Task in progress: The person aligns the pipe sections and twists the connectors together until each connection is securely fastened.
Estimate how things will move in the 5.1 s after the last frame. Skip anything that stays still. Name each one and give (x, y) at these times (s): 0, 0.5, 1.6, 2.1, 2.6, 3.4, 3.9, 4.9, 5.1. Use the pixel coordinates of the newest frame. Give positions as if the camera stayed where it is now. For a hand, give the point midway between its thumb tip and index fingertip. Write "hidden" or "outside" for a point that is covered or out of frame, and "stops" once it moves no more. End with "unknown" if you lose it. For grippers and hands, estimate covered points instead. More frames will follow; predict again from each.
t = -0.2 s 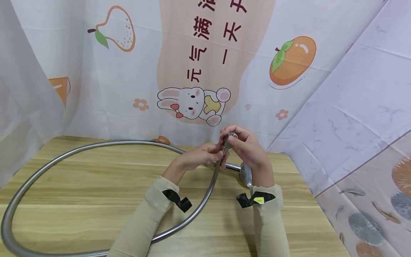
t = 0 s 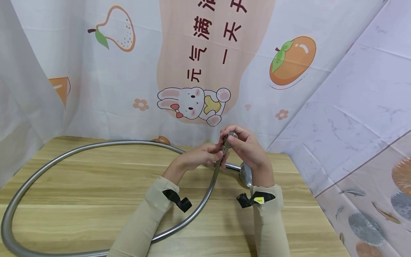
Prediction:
small chrome connector fitting: (231, 136) (230, 136) (230, 136) (229, 136) (230, 134) (233, 132) (231, 132) (221, 129) (216, 129)
left hand: (224, 158) (223, 158) (223, 158) (223, 157) (224, 155) (225, 154) (224, 153) (221, 143) (217, 140)
right hand: (225, 137) (225, 137) (223, 137) (225, 136) (224, 133) (223, 131) (223, 131) (220, 130) (219, 131)

